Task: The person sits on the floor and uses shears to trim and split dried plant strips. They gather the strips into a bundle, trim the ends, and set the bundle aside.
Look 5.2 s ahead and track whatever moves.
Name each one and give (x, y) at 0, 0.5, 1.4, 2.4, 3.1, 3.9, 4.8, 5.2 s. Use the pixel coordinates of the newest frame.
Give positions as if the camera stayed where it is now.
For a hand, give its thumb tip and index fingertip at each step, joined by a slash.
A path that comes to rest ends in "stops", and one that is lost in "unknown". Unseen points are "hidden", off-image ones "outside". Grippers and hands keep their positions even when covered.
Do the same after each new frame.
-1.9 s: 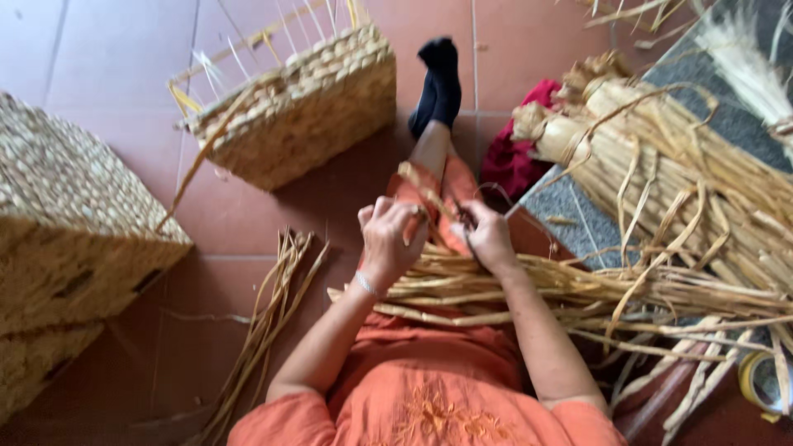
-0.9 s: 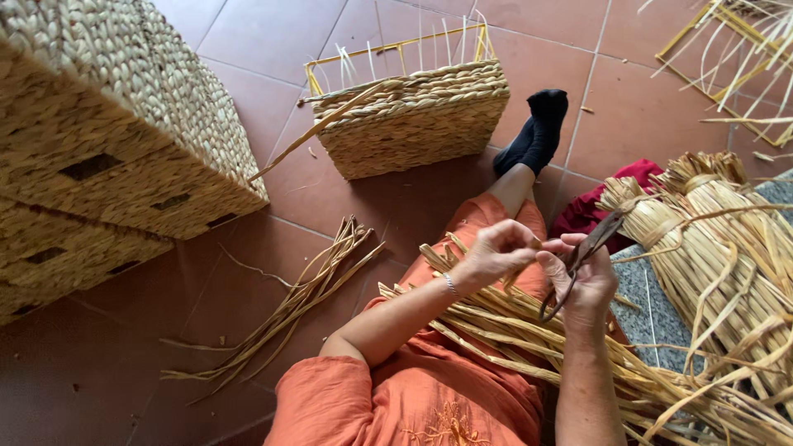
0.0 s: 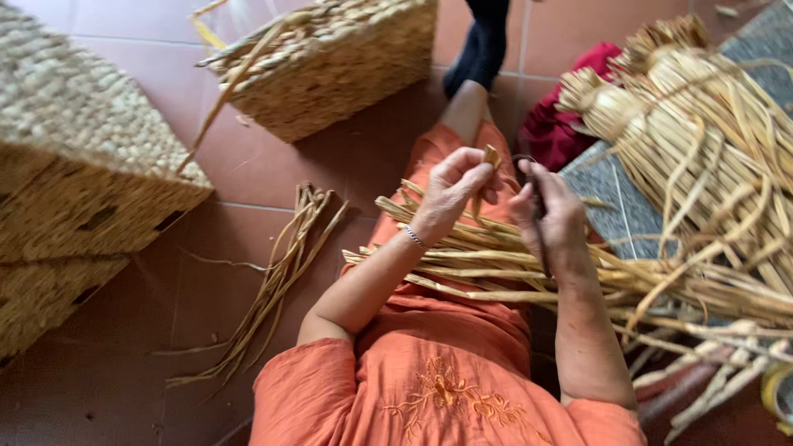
dark metal shears: (538, 213) (518, 217) (536, 203) (502, 191) (558, 188) (560, 188) (555, 218) (546, 230)
single dried plant strip: (483, 180) (484, 199) hidden hidden hidden hidden hidden hidden
single dried plant strip: hidden hidden hidden (458, 172) (498, 195) (505, 192) (516, 190) (520, 196)
left hand: (484, 169)/(491, 168) (494, 180)/(502, 182) (465, 181)/(470, 178) (420, 190)/(415, 168) (494, 189)/(497, 180) (499, 195)/(500, 195) (510, 181)/(523, 175) (524, 197)/(529, 191)
right hand: (508, 198)/(525, 166) (492, 222)/(523, 193) (517, 195)/(524, 200) (480, 202)/(479, 190) (524, 189)/(540, 167) (523, 193)/(532, 171) (531, 221)/(548, 183) (521, 239)/(548, 202)

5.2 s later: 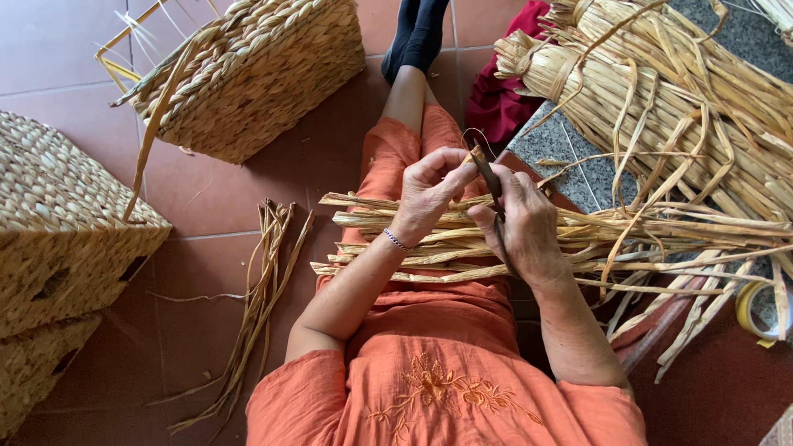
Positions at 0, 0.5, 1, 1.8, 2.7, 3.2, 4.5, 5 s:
dark metal shears: (493, 196) (489, 199) (481, 199) (573, 260) (514, 342) (494, 319) hidden hidden
loose bundle of dried plant strips: (502, 238) (502, 238) (502, 238) (502, 238) (509, 253) (505, 245) (520, 200) (517, 192)
single dried plant strip: (466, 167) (459, 177) (454, 182) (335, 207) hidden hidden hidden hidden
left hand: (469, 168)/(473, 161) (464, 172)/(471, 175) (455, 175)/(460, 178) (308, 198)/(307, 192) (386, 303)/(414, 231) (390, 251)/(399, 221) (444, 227)/(443, 226) (456, 255)/(461, 214)
right hand: (470, 210)/(491, 168) (466, 211)/(490, 173) (462, 202)/(476, 178) (547, 251)/(563, 245) (511, 366)/(527, 346) (498, 334)/(509, 307) (509, 245)/(490, 236) (479, 219)/(466, 209)

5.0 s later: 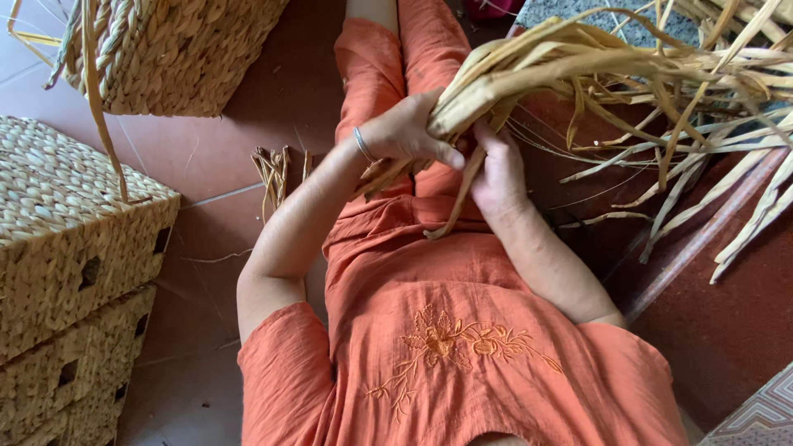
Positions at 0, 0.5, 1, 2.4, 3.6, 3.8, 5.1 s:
loose bundle of dried plant strips: (527, 68) (549, 87) (526, 132) (494, 65) (510, 60) (509, 56) (521, 52)
left hand: (461, 165)/(462, 113) (412, 141)/(418, 108) (416, 140)/(436, 113) (412, 72)/(413, 75) (469, 73)/(468, 61) (458, 64)/(457, 56) (397, 11)/outside
right hand: (486, 115)/(469, 105) (455, 153)/(457, 163) (428, 163)/(425, 98) (473, 107)/(473, 70) (491, 74)/(489, 39) (493, 78)/(496, 42) (508, 61)/(517, 16)

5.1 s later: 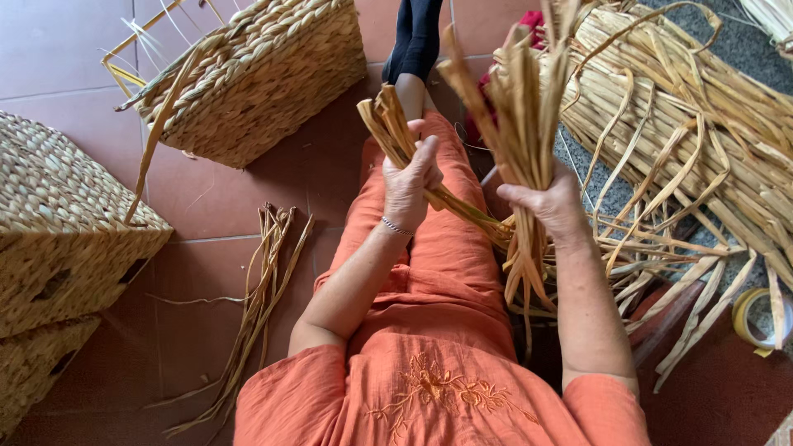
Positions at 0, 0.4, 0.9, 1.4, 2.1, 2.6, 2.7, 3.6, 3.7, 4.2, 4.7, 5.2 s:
loose bundle of dried plant strips: (511, 186) (492, 178) (501, 186) (495, 187) (489, 192) (497, 198) (497, 197) (486, 185) (491, 197) (490, 192) (492, 200) (491, 200)
left hand: (429, 140)/(424, 125) (423, 118)/(426, 123) (431, 134)/(434, 119) (431, 134)/(442, 136) (454, 143)/(454, 134) (482, 170)/(478, 156) (486, 172)/(482, 161) (468, 152)/(470, 145) (460, 150)/(467, 149) (475, 155)/(471, 146) (454, 143)/(452, 138) (467, 157)/(468, 144)
right hand: (499, 189)/(508, 162) (488, 196)/(493, 173) (498, 186)/(499, 168) (510, 178)/(497, 167) (494, 188)/(492, 177) (504, 160)/(506, 142) (502, 161)/(504, 141) (491, 178)/(488, 159) (501, 169)/(495, 157) (497, 177)/(495, 160) (504, 189)/(504, 173) (498, 185)/(503, 170)

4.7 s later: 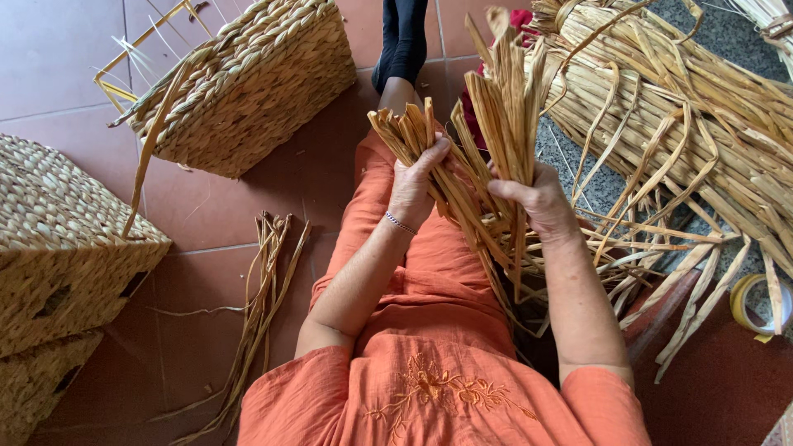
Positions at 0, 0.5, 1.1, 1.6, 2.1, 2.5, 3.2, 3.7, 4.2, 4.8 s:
loose bundle of dried plant strips: (483, 198) (483, 198) (479, 204) (472, 196) (473, 203) (469, 196) (462, 192) (462, 191) (469, 196) (468, 197)
left hand: (443, 144)/(441, 138) (456, 157)/(458, 144) (442, 145)/(442, 139) (449, 148)/(445, 137) (459, 158)/(457, 133) (469, 154)/(467, 141) (434, 132)/(428, 105) (436, 130)/(443, 121) (448, 140)/(443, 127) (447, 147)/(443, 125)
right hand: (494, 187)/(495, 171) (489, 183)/(493, 168) (496, 174)/(495, 166) (486, 179)/(477, 173) (481, 178)/(481, 169) (462, 190)/(473, 169) (499, 171)/(498, 167) (487, 179)/(485, 167) (494, 165)/(489, 165) (496, 165)/(484, 165)

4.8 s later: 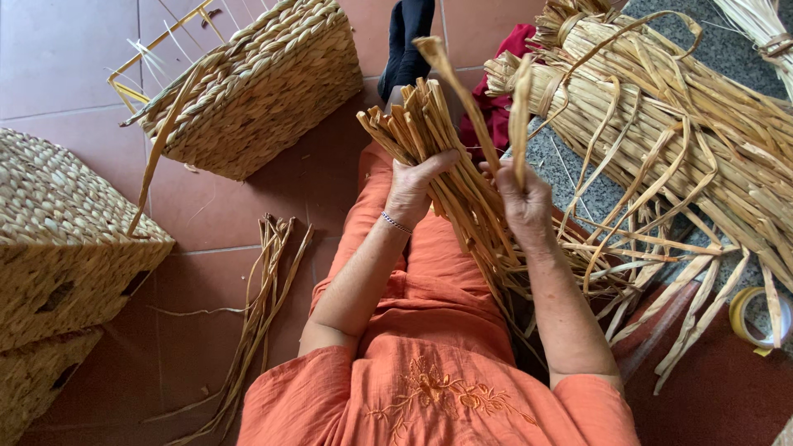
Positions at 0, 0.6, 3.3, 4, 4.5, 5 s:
loose bundle of dried plant strips: (471, 204) (470, 206) (380, 110) (417, 189) (421, 200) (416, 201)
right hand: (499, 173)/(488, 173) (506, 180)/(488, 171) (450, 185)/(427, 142) (512, 202)/(507, 149) (360, 237)/(365, 228) (419, 233)/(446, 234)

